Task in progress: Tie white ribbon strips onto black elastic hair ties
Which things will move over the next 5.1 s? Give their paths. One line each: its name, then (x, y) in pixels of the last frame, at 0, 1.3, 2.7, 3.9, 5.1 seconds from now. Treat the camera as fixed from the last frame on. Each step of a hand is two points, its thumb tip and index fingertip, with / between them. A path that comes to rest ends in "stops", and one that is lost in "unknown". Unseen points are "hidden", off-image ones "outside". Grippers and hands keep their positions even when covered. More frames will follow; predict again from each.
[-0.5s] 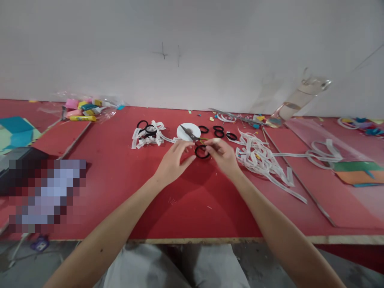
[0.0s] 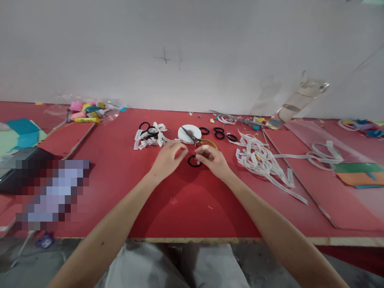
black elastic hair tie: (194, 161) (205, 170) (209, 166) (208, 169) (195, 165)
white ribbon bow: (160, 138) (191, 151) (186, 143) (188, 149) (159, 133)
left hand: (186, 150)/(186, 151) (190, 159)/(189, 151) (181, 148)/(180, 138) (185, 153)/(186, 140) (171, 142)/(173, 139)
right hand: (196, 155)/(196, 152) (194, 155)/(196, 160) (204, 148)/(201, 151) (197, 154)/(200, 158) (195, 158)/(195, 156)

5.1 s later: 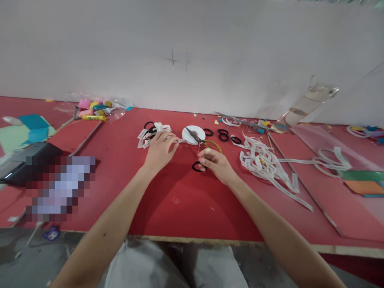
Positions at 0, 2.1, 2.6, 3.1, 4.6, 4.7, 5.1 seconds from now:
black elastic hair tie: (199, 166) (196, 165) (194, 162) (187, 158) stops
white printed ribbon strip: hidden (304, 145) (296, 136) (281, 118) (196, 163) (198, 163) (191, 170)
left hand: (175, 142)/(178, 140) (200, 162)/(197, 169) (198, 159)/(195, 167) (195, 160)/(195, 162) (196, 151)/(212, 173) (198, 157)/(212, 181) (206, 176)/(212, 194)
right hand: (199, 159)/(198, 157) (336, 139)/(318, 143) unknown

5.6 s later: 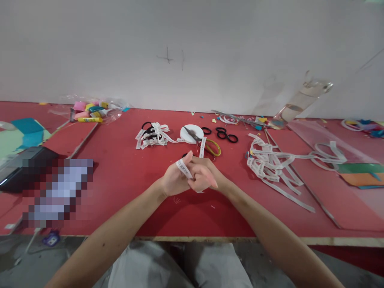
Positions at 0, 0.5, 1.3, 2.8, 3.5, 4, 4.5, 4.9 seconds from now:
white printed ribbon strip: (184, 168) (180, 158) (177, 150) (186, 162) (190, 168) (192, 175) (194, 174) (186, 169)
left hand: (193, 149)/(208, 185) (185, 138)/(211, 153) (183, 145)/(186, 135) (190, 159)/(183, 144) (191, 154)/(195, 148) (207, 188)/(208, 156) (206, 193)/(208, 162) (199, 179)/(199, 152)

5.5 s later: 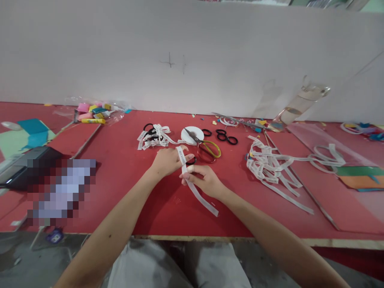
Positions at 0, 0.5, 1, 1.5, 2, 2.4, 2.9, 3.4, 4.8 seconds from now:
white printed ribbon strip: (185, 170) (189, 164) (178, 151) (184, 178) (192, 180) (197, 175) (195, 171) (209, 174) (179, 156)
left hand: (191, 153)/(185, 150) (190, 164)/(184, 161) (161, 129)/(193, 141) (209, 167)/(223, 213) (217, 178)/(226, 218) (222, 183)/(227, 185) (219, 180)/(219, 166) (222, 210)/(222, 189) (193, 156)/(195, 140)
right hand: (184, 175)/(182, 180) (194, 171)/(192, 177) (196, 165)/(197, 172) (194, 172)/(181, 167) (195, 168)/(193, 172) (201, 159)/(200, 163) (198, 159)/(196, 159) (213, 148)/(211, 148) (189, 166)/(192, 171)

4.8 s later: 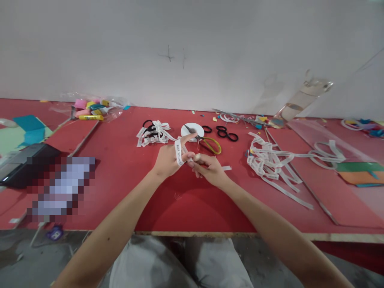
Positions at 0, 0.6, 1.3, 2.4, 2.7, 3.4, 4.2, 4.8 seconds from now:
white printed ribbon strip: (179, 153) (185, 148) (187, 147) (186, 151) (181, 152) (183, 154) (195, 167) (189, 169)
left hand: (194, 152)/(195, 136) (176, 140)/(197, 137) (166, 126)/(195, 134) (186, 134)/(195, 136) unknown
right hand: (189, 163)/(192, 167) (192, 155)/(194, 161) (199, 154)/(202, 163) (195, 159)/(200, 168) (193, 163)/(199, 171) (189, 168)/(188, 173) (196, 158)/(199, 161) (200, 155)/(196, 164)

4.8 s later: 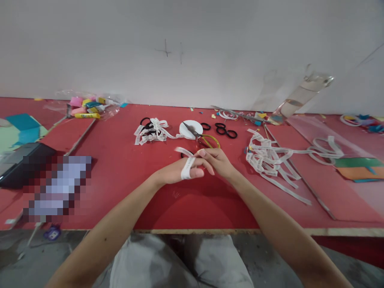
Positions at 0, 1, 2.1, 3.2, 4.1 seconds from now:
white printed ribbon strip: (188, 166) (175, 152) (176, 155) (179, 149) (180, 151)
left hand: (208, 172)/(213, 177) (175, 131)/(209, 145) (179, 133)/(212, 149) (179, 129)/(202, 138) (186, 133)/(202, 130)
right hand: (199, 153)/(195, 162) (195, 150)/(198, 154) (195, 153)/(193, 155) (197, 148)/(199, 153) (192, 160)/(191, 161)

